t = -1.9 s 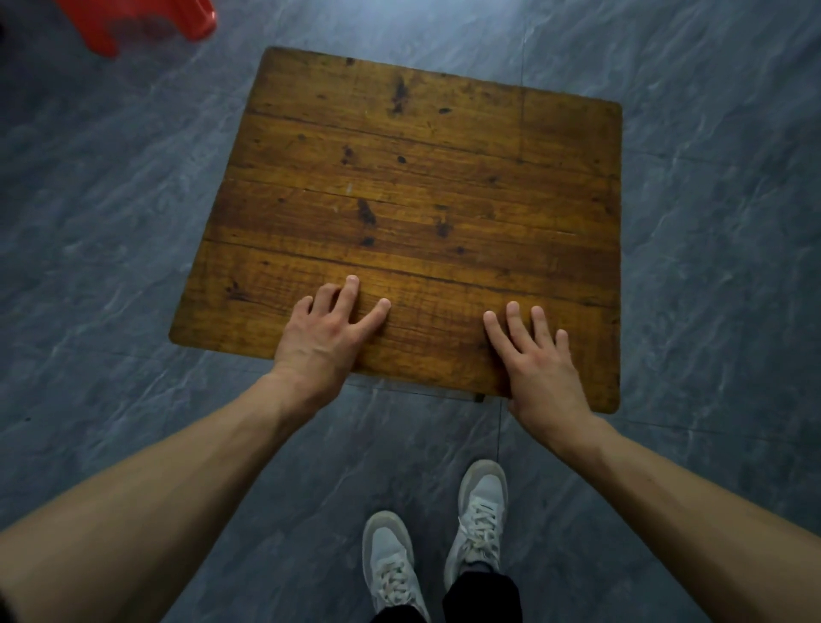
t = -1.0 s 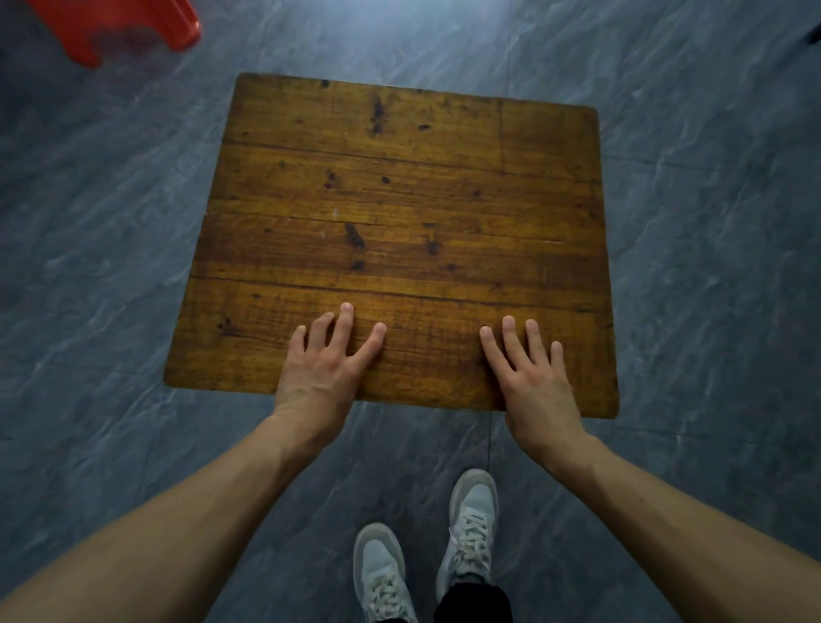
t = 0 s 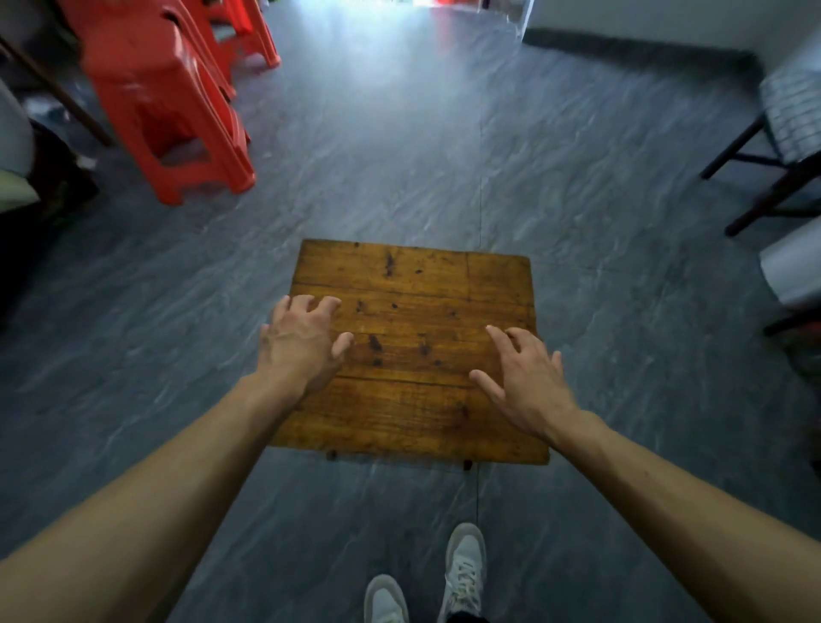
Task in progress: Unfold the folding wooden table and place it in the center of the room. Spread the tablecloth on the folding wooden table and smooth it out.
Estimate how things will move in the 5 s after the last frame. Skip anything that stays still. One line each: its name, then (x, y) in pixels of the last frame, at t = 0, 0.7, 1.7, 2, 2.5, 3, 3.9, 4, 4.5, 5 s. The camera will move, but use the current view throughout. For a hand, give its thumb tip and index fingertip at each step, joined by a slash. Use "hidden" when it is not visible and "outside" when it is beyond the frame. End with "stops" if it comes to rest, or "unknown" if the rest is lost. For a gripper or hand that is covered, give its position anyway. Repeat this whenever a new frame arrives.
left hand: (349, 333)/(334, 303) outside (708, 91)/outside outside outside outside outside outside outside outside
right hand: (472, 367)/(492, 321) outside unknown

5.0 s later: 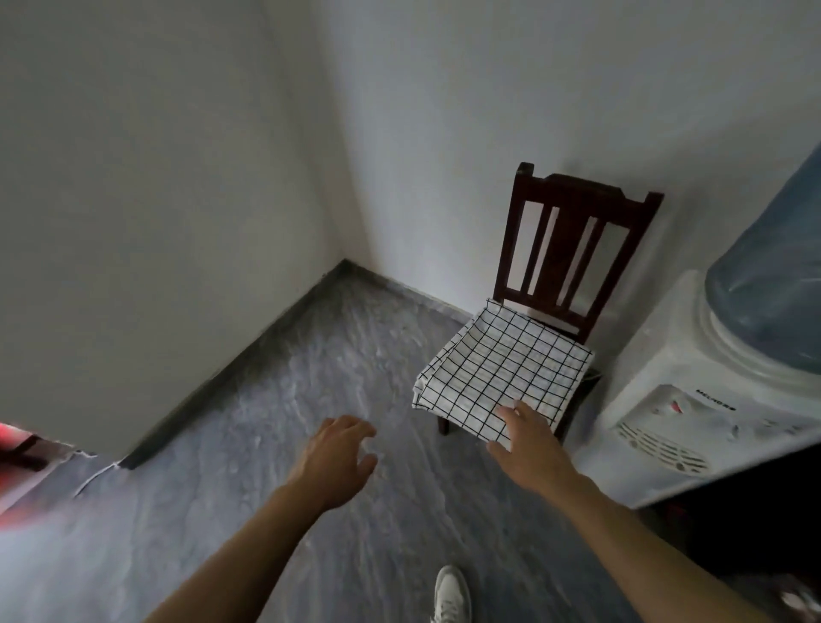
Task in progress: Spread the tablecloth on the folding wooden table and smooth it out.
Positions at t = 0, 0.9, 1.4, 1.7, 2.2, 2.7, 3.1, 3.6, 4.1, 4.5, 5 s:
left hand: (377, 453)/(377, 427) (407, 386)/(416, 371) (425, 412)/(438, 389) (418, 399)/(439, 385) (433, 387)/(435, 386) (449, 349)/(450, 352) (470, 296)/(470, 302) (495, 215)/(492, 222) (537, 252)/(527, 252) (509, 534)/(510, 514) unknown
right hand: (488, 438)/(500, 404) (460, 411)/(477, 395) (452, 424)/(471, 396) (449, 427)/(472, 395) (443, 421)/(471, 391) (480, 410)/(489, 398) (529, 363)/(530, 359) (588, 299)/(589, 297) (620, 429)/(616, 428) outside unknown

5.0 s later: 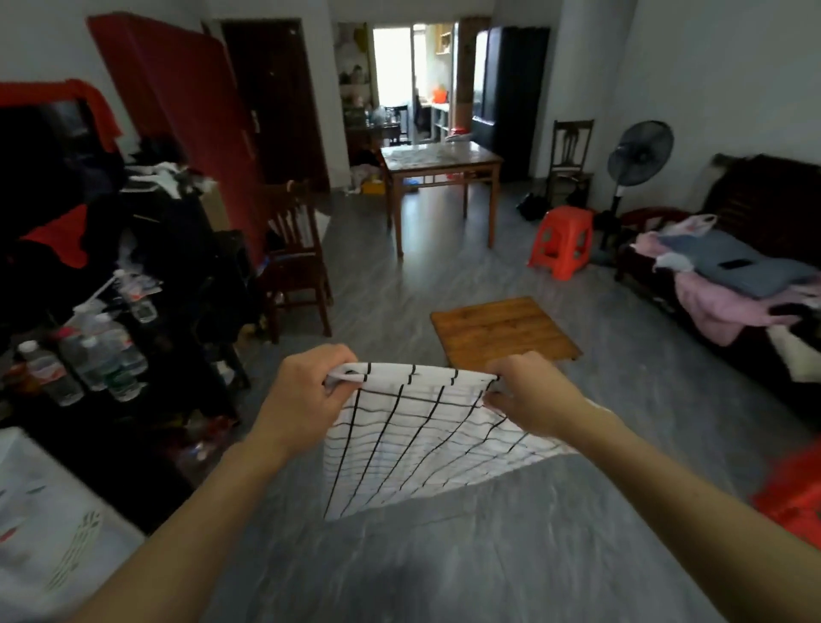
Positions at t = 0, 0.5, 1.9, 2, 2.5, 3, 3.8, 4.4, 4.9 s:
left hand: (363, 375)/(356, 380) (618, 367)/(613, 365) (771, 215)/(769, 225) (777, 212)/(771, 221) (691, 198)/(693, 197) (669, 175)/(677, 174) (599, 168)/(601, 166) (549, 167)/(548, 166) (523, 171)/(524, 167)
right hand: (484, 398)/(492, 398) (726, 405)/(741, 407) (777, 225)/(786, 231) (770, 219)/(778, 225) (737, 190)/(739, 193) (710, 189)/(711, 190) (632, 172)/(639, 171) (570, 169)/(575, 168) (531, 158)/(533, 158)

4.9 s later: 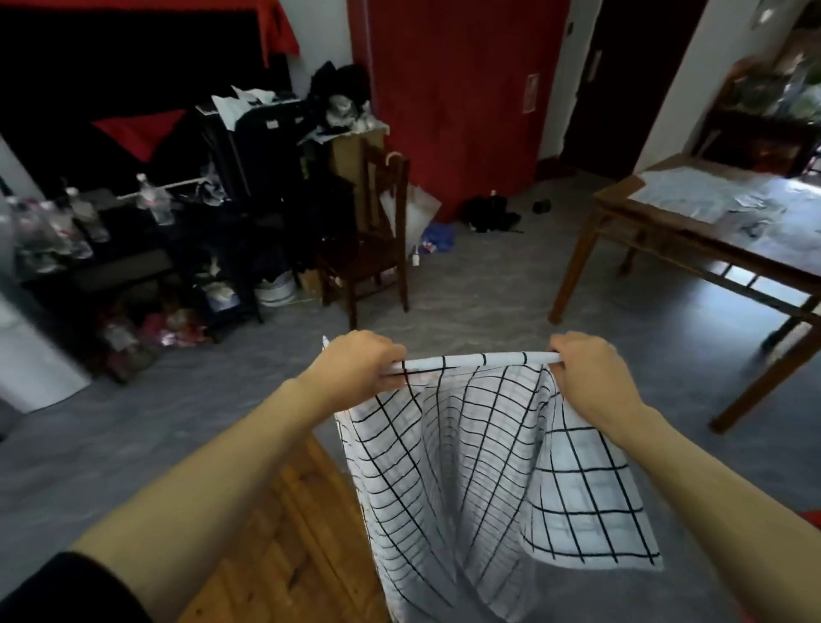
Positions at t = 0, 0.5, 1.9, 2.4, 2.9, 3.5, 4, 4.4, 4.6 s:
left hand: (404, 377)/(385, 368) (345, 295)/(331, 293) (39, 283)/(37, 283) outside (4, 400)/outside outside (57, 389)/(29, 392) (123, 346)/(100, 341) (126, 347)/(105, 349)
right hand: (556, 363)/(560, 366) (462, 275)/(460, 274) (204, 269)/(194, 264) (172, 322)/(166, 318) (165, 328)/(157, 327) (70, 369)/(69, 367) (160, 297)/(154, 295) (205, 253)/(200, 255) (225, 275)/(221, 274)

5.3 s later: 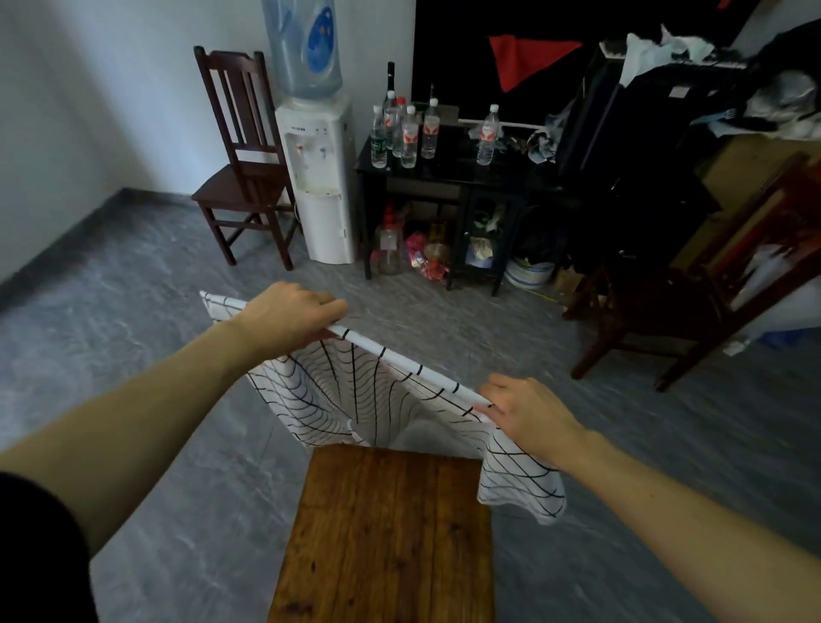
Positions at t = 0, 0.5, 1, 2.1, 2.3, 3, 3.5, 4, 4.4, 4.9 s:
left hand: (323, 328)/(329, 313) (340, 423)/(333, 408) (308, 587)/(303, 580) outside outside outside outside outside outside outside
right hand: (474, 403)/(483, 402) (523, 467)/(524, 463) (523, 590)/(521, 592) outside outside outside outside outside outside outside

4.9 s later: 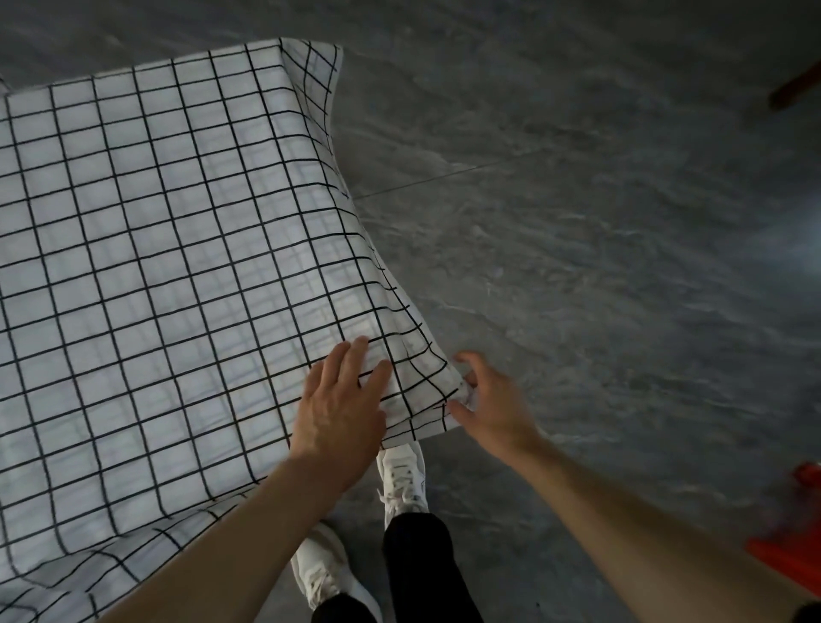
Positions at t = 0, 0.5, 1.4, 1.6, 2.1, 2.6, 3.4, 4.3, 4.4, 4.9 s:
left hand: (382, 417)/(386, 363) (384, 416)/(384, 366) (380, 389)/(378, 338) (344, 337)/(340, 294) (276, 227)/(260, 164) (267, 214)/(240, 139) (235, 110)/(221, 44) (240, 104)/(221, 35) (239, 98)/(218, 32) (144, 130)/(96, 55)
right hand: (451, 400)/(453, 360) (512, 414)/(508, 399) (387, 418)/(396, 331) (361, 322)/(371, 264) (295, 218)/(293, 157) (301, 219)/(263, 140) (263, 160)/(253, 70) (243, 68)/outside (225, 97)/(211, 24) (224, 104)/(209, 36)

